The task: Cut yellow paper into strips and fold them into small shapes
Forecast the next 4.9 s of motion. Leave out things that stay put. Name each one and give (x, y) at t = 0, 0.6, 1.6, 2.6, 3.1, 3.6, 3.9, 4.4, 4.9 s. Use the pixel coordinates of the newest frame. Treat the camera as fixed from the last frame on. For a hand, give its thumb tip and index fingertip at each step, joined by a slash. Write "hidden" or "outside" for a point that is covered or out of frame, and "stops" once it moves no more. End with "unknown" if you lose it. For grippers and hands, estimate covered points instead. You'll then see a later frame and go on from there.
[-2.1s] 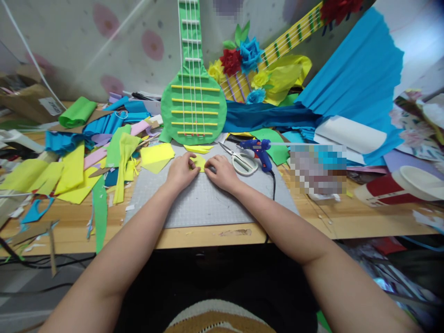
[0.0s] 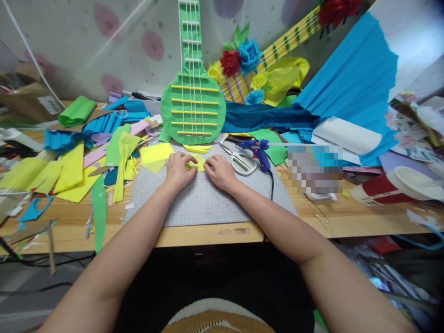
left hand: (196, 167)/(196, 164) (193, 169)/(192, 161) (187, 166)/(189, 157) (190, 166)/(191, 160) (192, 163)/(188, 154) (192, 163)/(188, 155) (192, 163)/(191, 161) stops

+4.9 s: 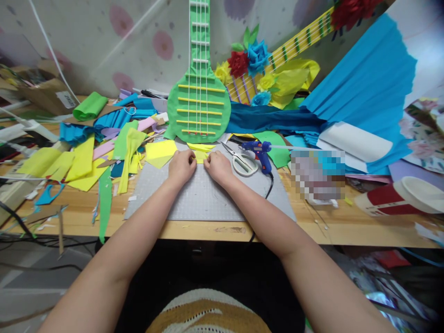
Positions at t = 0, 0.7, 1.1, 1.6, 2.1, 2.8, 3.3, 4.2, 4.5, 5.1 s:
small yellow paper piece: (200, 157) (201, 157) (199, 158) (202, 158) (199, 158) (198, 164) (196, 170) (201, 170) stops
left hand: (194, 160)/(196, 160) (200, 162)/(196, 163) (192, 162)/(189, 158) (189, 159)/(187, 157) (185, 163)/(192, 147) (181, 167)/(193, 148) (179, 165)/(188, 148) (192, 163)/(195, 162) (192, 163)/(192, 160) (200, 164)/(196, 164)
right hand: (206, 160)/(208, 160) (204, 161)/(208, 160) (210, 161)/(210, 156) (218, 160)/(213, 155) (215, 163)/(207, 166) (209, 172)/(200, 179) (218, 162)/(211, 163) (218, 161)/(209, 157) (215, 164)/(207, 160) (210, 165)/(206, 164)

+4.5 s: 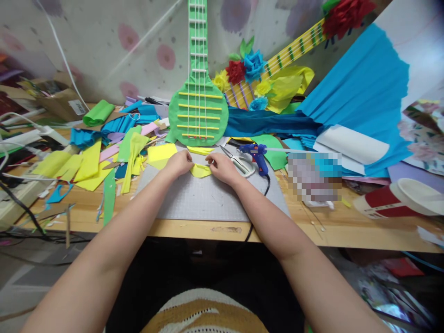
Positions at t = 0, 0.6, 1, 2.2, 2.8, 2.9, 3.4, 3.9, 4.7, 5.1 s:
small yellow paper piece: (201, 171) (201, 171) (201, 171) (202, 161) stops
left hand: (192, 165)/(191, 163) (199, 166)/(196, 166) (200, 165)/(198, 164) (197, 164)/(197, 165) (196, 163)/(195, 164) (197, 163)/(195, 164) (196, 163)/(195, 164) (197, 164)/(195, 163) (202, 164)/(199, 163) (193, 164)/(199, 163)

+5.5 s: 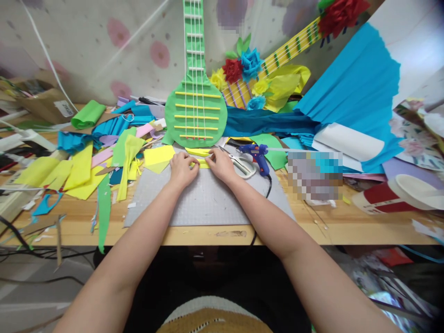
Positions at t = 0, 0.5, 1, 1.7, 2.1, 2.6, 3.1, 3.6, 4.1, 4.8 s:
left hand: (197, 164)/(198, 164) (200, 166)/(200, 156) (199, 166)/(201, 157) (196, 171)/(198, 171) (200, 172)/(200, 168) (207, 169)/(201, 170) (208, 173)/(204, 172) (208, 177)/(204, 172) (208, 176)/(204, 172) (212, 161)/(206, 159)
right hand: (208, 159)/(208, 155) (208, 164)/(206, 162) (209, 167)/(203, 159) (207, 172)/(200, 166) (206, 172)/(201, 165) (206, 163)/(209, 154) (204, 163)/(208, 156) (204, 164)/(209, 156) (204, 164)/(209, 156) (209, 151)/(216, 147)

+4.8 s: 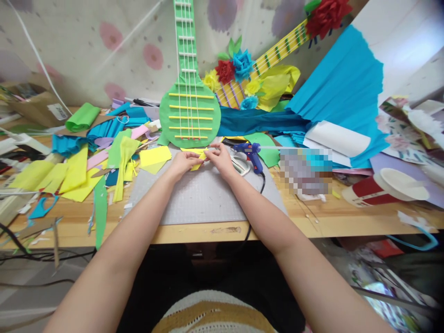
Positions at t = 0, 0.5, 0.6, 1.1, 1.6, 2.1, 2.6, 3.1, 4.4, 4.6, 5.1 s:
small yellow paper piece: (200, 160) (206, 158) (206, 158) (206, 162) (207, 161) (205, 161) (210, 156) (210, 156) (207, 148) (208, 149) (205, 153)
left hand: (207, 161)/(201, 159) (213, 157)/(201, 153) (212, 158)/(200, 154) (213, 162)/(200, 156) (212, 163)/(200, 157) (211, 157)/(205, 158) (210, 158)/(208, 162) (209, 161)/(201, 168) (207, 158)/(196, 153) (209, 159)/(195, 154) (208, 159)/(193, 155)
right hand: (203, 151)/(210, 147) (205, 151)/(208, 157) (205, 151)/(208, 157) (205, 152)/(209, 156) (215, 139)/(211, 149) (203, 152)/(208, 158) (209, 147)/(214, 156) (209, 146)/(216, 156) (202, 154)/(206, 162) (204, 151)/(209, 159) (218, 140)/(216, 148)

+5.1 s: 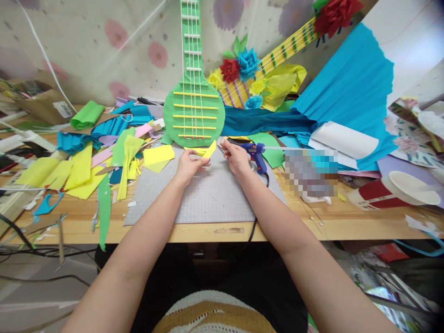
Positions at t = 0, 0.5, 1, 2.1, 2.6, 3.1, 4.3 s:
small yellow paper piece: (209, 153) (213, 156) (210, 155) (207, 156) (202, 154) (198, 152) (198, 152)
small yellow paper piece: (158, 159) (158, 159) (158, 159) (158, 159) (158, 159) (167, 158) (166, 154)
thin white stick: (221, 146) hidden hidden hidden (221, 145) (217, 149) (213, 155)
left hand: (211, 159)/(197, 154) (214, 162)/(201, 156) (212, 162)/(198, 156) (199, 157)/(192, 150) unknown
right hand: (222, 139)/(220, 147) (212, 148)/(216, 154) (222, 140)/(216, 146) (214, 149)/(215, 150) (220, 147)/(223, 142) (218, 152)/(216, 149) (214, 157)/(211, 156)

